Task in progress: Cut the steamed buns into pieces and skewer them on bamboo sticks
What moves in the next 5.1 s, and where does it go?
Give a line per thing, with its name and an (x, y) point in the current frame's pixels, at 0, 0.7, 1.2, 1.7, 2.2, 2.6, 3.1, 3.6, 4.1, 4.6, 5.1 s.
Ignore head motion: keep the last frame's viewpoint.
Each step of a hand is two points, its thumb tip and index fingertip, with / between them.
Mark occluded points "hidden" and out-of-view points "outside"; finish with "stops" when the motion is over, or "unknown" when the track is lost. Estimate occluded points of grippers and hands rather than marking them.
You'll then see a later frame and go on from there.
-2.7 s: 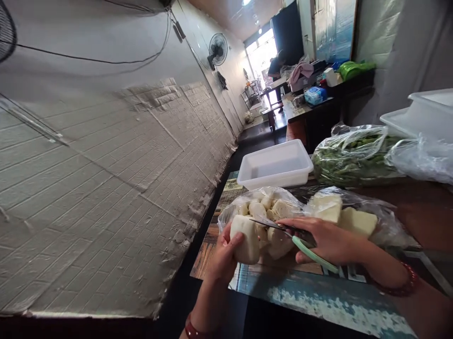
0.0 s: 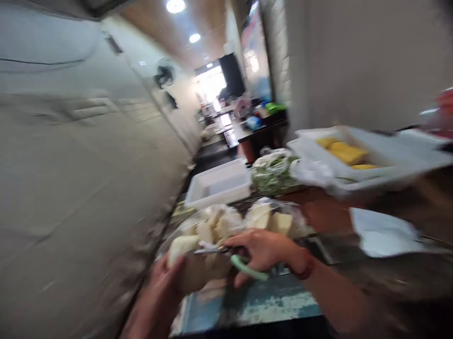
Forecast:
white steamed bun: (187, 263) (188, 278) (188, 280) (186, 280) (185, 280) (188, 279) (196, 278) (189, 281) (186, 285) stops
green-handled scissors: (228, 252) (234, 263) (233, 265) (232, 264) (233, 262) (233, 264) (232, 265) (228, 265) (227, 268) (219, 268) (218, 267)
left hand: (201, 243)/(202, 231) (190, 273)/(195, 255) (188, 276)/(198, 259) (188, 272)/(195, 260) (176, 272)/(191, 258) (182, 272)/(194, 257) (194, 271)/(205, 262) (185, 272)/(199, 259) (184, 275)/(199, 267) (181, 273)/(196, 269) (184, 272)/(196, 269)
right hand: (238, 295)/(220, 253) (243, 304)/(221, 253) (241, 303)/(219, 260) (233, 281)/(223, 271) (238, 283)/(223, 259) (240, 295)/(222, 259) (236, 294)/(220, 262) (230, 284)/(217, 268) (233, 294)/(217, 262) (220, 288)/(209, 275) (218, 283)/(217, 282)

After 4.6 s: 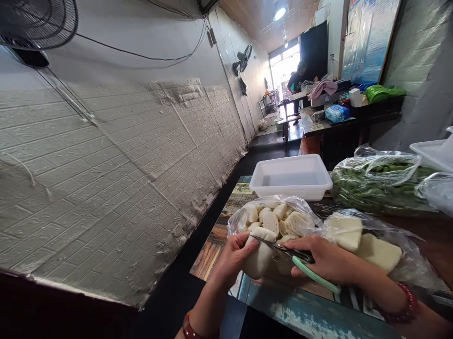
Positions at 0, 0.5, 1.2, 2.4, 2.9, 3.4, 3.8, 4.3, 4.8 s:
white steamed bun: (258, 253) (257, 254) (248, 251) (260, 245) (265, 245) (265, 247) stops
green-handled scissors: (291, 254) (287, 253) (300, 245) (306, 258) (307, 258) (312, 258) stops
left hand: (260, 241)/(268, 243) (260, 241)/(265, 243) (246, 247)/(250, 238) (264, 247)/(263, 230) (270, 246)/(268, 231) (271, 246)/(269, 232) (270, 246)/(268, 233) (275, 251)/(273, 236) (271, 251)/(271, 235)
right hand: (294, 275)/(278, 255) (288, 267)/(285, 265) (298, 265)/(284, 240) (314, 297)/(289, 242) (315, 298)/(291, 245) (319, 285)/(305, 267) (322, 297)/(299, 261) (319, 293)/(297, 260) (313, 277)/(298, 262)

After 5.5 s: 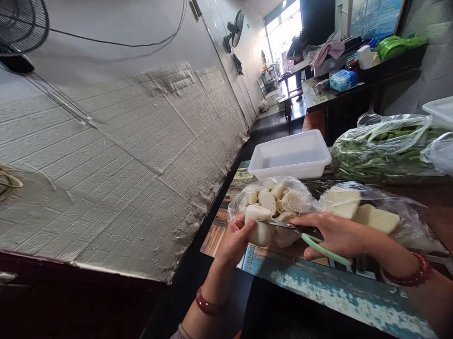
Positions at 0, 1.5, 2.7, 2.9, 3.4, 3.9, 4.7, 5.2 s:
white steamed bun: (258, 225) (263, 227) (252, 228) (251, 228) (250, 225) (241, 221) (252, 221) (255, 219)
green-handled scissors: (299, 232) (298, 231) (290, 232) (284, 230) (279, 224) (284, 215) (300, 230) (303, 233)
left hand: (254, 222)/(262, 212) (261, 223)/(269, 219) (252, 218)/(263, 222) (250, 218)/(261, 223) (248, 213)/(256, 218) (232, 211)/(243, 209) (248, 219)/(249, 207) (256, 223)/(258, 211)
right hand: (305, 257)/(286, 224) (303, 255)/(283, 227) (290, 250)/(278, 226) (285, 248)/(274, 224) (274, 234)/(271, 231) (278, 226)/(274, 219) (302, 255)/(284, 219) (307, 264)/(286, 221)

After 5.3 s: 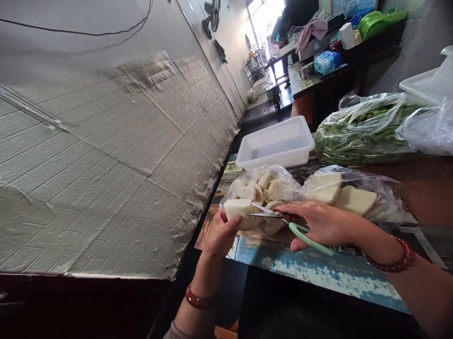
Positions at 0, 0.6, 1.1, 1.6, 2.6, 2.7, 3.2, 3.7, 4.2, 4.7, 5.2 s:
white steamed bun: (240, 214) (245, 214) (243, 214) (245, 213) (246, 216) (246, 217) (245, 216) (239, 222) stops
green-handled scissors: (287, 220) (289, 222) (290, 220) (289, 223) (288, 221) (287, 220) (285, 220) (275, 221) (272, 221) (272, 218) (266, 218)
left hand: (241, 217)/(245, 204) (248, 219)/(250, 206) (245, 219)/(250, 204) (245, 218)/(252, 209) (249, 221)/(256, 210) (245, 220)/(254, 207) (241, 215)/(252, 210) (235, 220)/(248, 215) (229, 218)/(242, 213) (231, 214)/(241, 212) (234, 214)/(242, 212)
right hand: (291, 251)/(272, 211) (291, 252)/(274, 211) (289, 234)/(277, 222) (292, 250)/(276, 212) (287, 234)/(275, 218) (287, 233)/(275, 218) (288, 240)/(275, 217) (276, 243)/(263, 218) (271, 236)/(262, 225) (275, 238)/(263, 214) (263, 231)/(258, 223)

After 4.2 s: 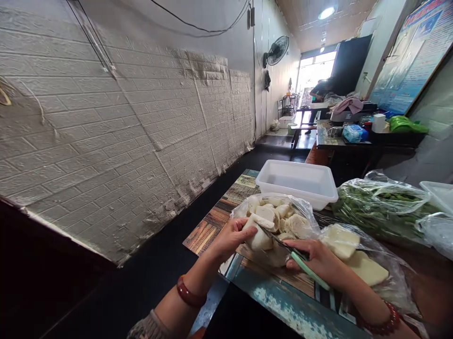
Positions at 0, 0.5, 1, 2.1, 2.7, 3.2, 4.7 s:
white steamed bun: (259, 235) (260, 232) (259, 234) (253, 221) (260, 208) (243, 215) (262, 221)
green-handled scissors: (290, 250) (289, 247) (284, 245) (295, 247) (300, 242) (302, 235) (300, 248)
left hand: (259, 230)/(265, 230) (259, 226)/(262, 228) (262, 227)/(263, 229) (255, 225)/(255, 213) (259, 210)/(258, 203) (248, 216)/(243, 210) (266, 228)/(263, 214)
right hand: (287, 265)/(276, 249) (289, 269)/(278, 239) (279, 257)/(272, 246) (294, 273)/(282, 238) (297, 266)/(290, 239) (298, 251)/(291, 227) (300, 277)/(287, 236)

